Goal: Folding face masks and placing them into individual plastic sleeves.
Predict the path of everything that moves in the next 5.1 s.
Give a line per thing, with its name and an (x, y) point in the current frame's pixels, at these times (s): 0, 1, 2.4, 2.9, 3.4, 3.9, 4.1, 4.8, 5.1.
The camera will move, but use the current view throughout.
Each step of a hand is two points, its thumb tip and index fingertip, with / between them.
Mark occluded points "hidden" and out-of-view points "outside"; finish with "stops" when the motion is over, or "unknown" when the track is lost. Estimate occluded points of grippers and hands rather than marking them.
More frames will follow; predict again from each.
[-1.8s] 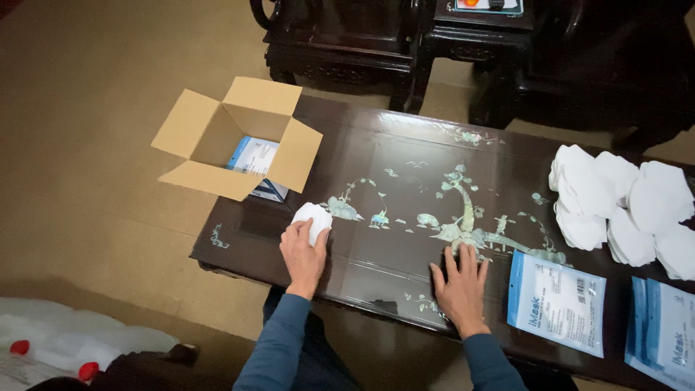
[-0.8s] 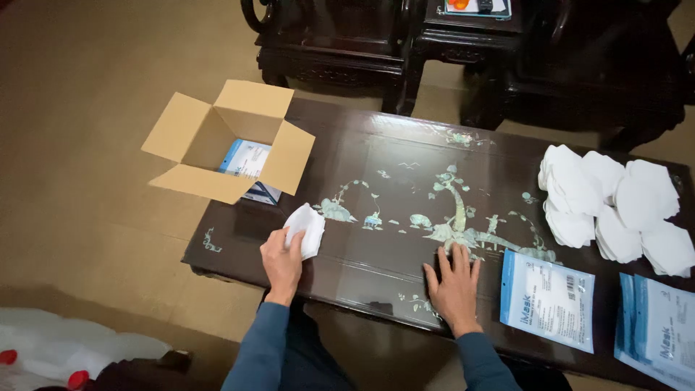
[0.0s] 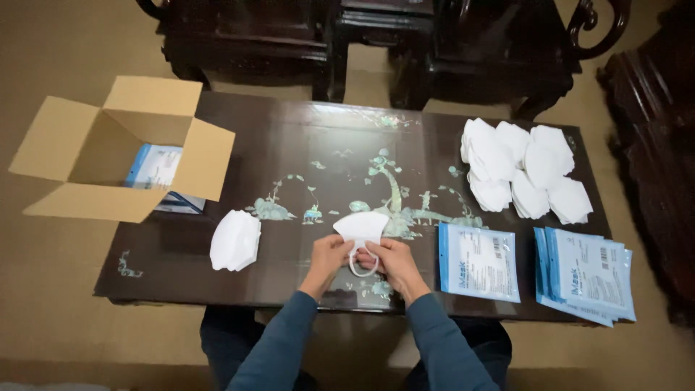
white folded face mask: (362, 228) (353, 253) (376, 258) (370, 257) hidden hidden hidden hidden hidden
blue and white plastic mask sleeve: (479, 262) (479, 262) (421, 248) (406, 248) (391, 249) (384, 259) (379, 256) (375, 251) (384, 253)
left hand: (355, 240)/(350, 238) (348, 239)/(348, 239) (383, 251)/(380, 255) (384, 254)/(379, 256) (375, 238)/(389, 257) (369, 255)/(361, 254) (365, 251)/(362, 259) (362, 252)/(355, 264) (351, 246)/(339, 229)
right hand: (365, 244)/(365, 244) (366, 246)/(371, 242) (400, 261)/(401, 257) (387, 256)/(389, 257) (370, 265)/(371, 264) (406, 250)/(408, 243) (398, 254)/(399, 246) (371, 254)/(379, 235) (376, 258)/(382, 239)

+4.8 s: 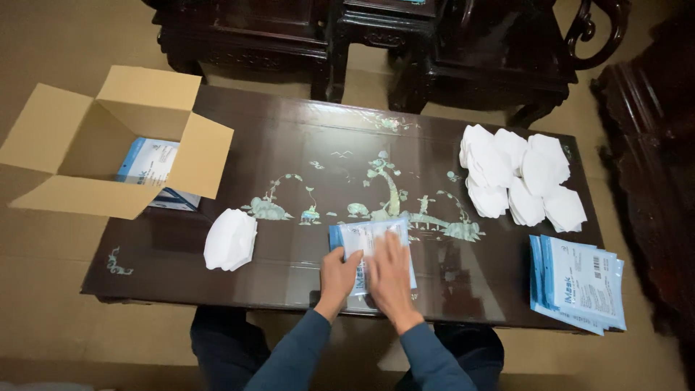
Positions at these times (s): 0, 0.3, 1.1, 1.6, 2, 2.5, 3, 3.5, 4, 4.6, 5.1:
white folded face mask: (230, 239) (230, 239) (230, 239) (230, 239) (230, 239) (231, 235) (341, 254) (347, 228) (349, 228) (347, 261) (342, 260)
blue and white plastic mask sleeve: (371, 254) (381, 256) (476, 274) stops
left hand: (359, 255)/(351, 266) (348, 249)/(336, 231) (326, 248)/(314, 228) (318, 242)/(308, 226) (228, 234)/(216, 223) (232, 235)/(222, 230) (341, 245)/(334, 239) (342, 239)/(336, 239) (341, 243)/(338, 241) (340, 254)/(342, 249) (337, 240)/(337, 235)
right hand: (368, 257)/(377, 238) (373, 261)/(379, 242) (435, 267)/(447, 248) (374, 258)/(387, 238) (374, 259)/(387, 238) (374, 259)/(386, 238) (351, 252)/(351, 242) (357, 239)/(357, 242) (356, 244)/(357, 243) (367, 245)/(362, 240) (353, 248)/(359, 244)

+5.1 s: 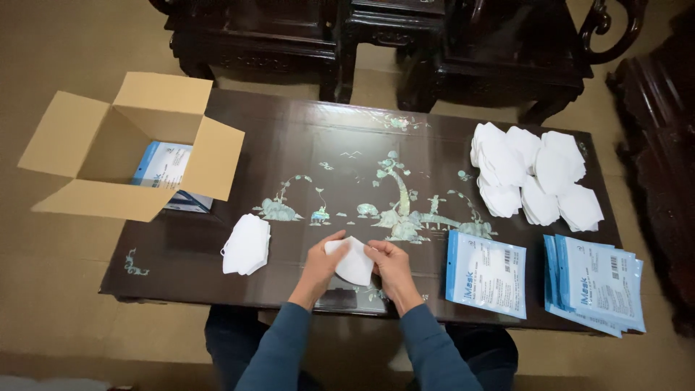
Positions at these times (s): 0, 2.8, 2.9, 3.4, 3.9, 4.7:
white folded face mask: (352, 260) (366, 267) (377, 273) hidden hidden hidden
blue and white plastic mask sleeve: (486, 274) (408, 265) (412, 262) (396, 263) (389, 266) (378, 266)
left hand: (346, 240)/(347, 235) (371, 258)/(360, 281) (372, 257)/(377, 271) (384, 257)/(392, 268) (387, 260)/(379, 260) (363, 261)/(340, 270)
right hand: (362, 248)/(368, 243) (382, 273)/(386, 282) (387, 275)/(393, 272) (374, 284)/(373, 281) (410, 264)/(411, 255) (393, 271)/(394, 260)

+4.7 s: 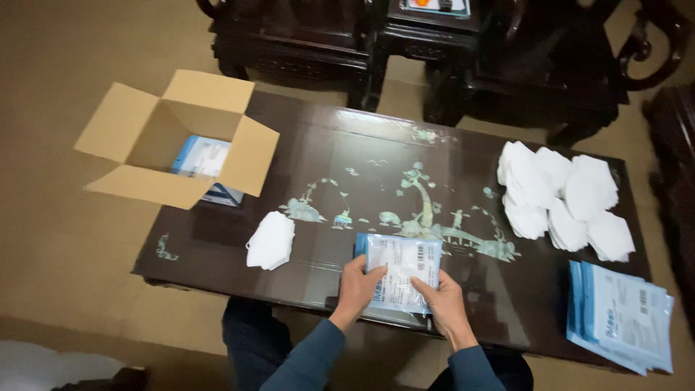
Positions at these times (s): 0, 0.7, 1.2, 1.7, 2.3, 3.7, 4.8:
blue and white plastic mask sleeve: (399, 273) (401, 259) (400, 252) (405, 258) (480, 272) (499, 278) (499, 278)
left hand: (384, 266)/(360, 273) (362, 254)/(349, 225) (388, 261)/(388, 249) (365, 254)/(355, 233) (365, 253)/(357, 233) (354, 249)/(347, 234) (276, 242)/(258, 229)
right hand: (413, 279)/(414, 268) (420, 272)/(417, 258) (408, 271)/(404, 263) (399, 278)/(418, 247) (455, 268)/(471, 252) (393, 265)/(408, 244) (395, 267)/(410, 243)

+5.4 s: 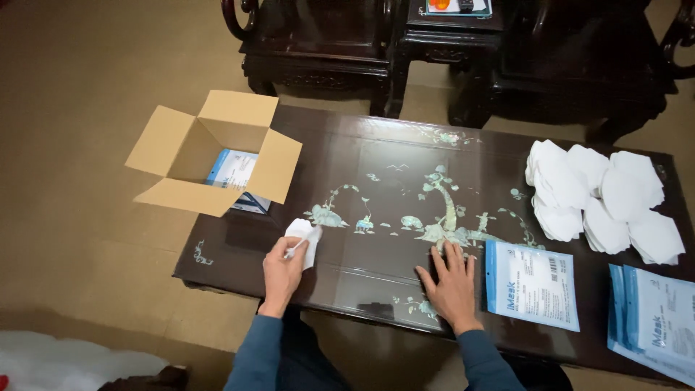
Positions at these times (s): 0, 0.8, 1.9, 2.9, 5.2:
white folded face mask: (303, 240) (403, 237) (394, 265) (397, 270) (388, 244)
left hand: (305, 245)/(304, 245) (393, 252)/(389, 251) (372, 231)/(387, 240) (392, 254)/(396, 255) (387, 245)/(389, 246)
right hand: (419, 271)/(433, 248) (411, 251)/(410, 252) (406, 263)/(412, 254) (405, 258)/(403, 258) unknown

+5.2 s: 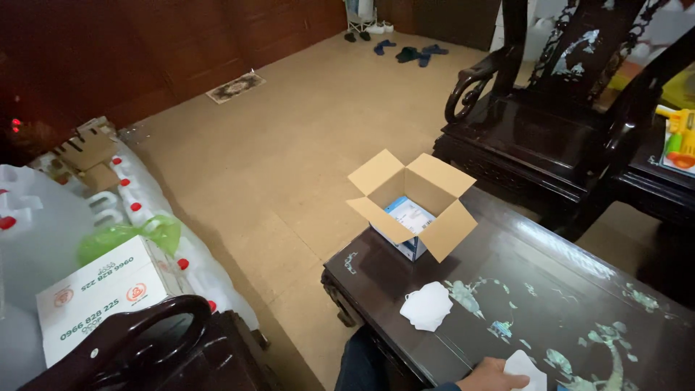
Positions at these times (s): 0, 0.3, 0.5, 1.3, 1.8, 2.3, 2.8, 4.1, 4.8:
white folded face mask: (526, 373) (535, 390) outside outside hidden hidden hidden hidden hidden
left hand: (524, 374)/(522, 375) (531, 385)/(524, 387) (525, 384)/(524, 387) outside outside outside outside (510, 383)/(514, 354) (465, 319)/(466, 303)

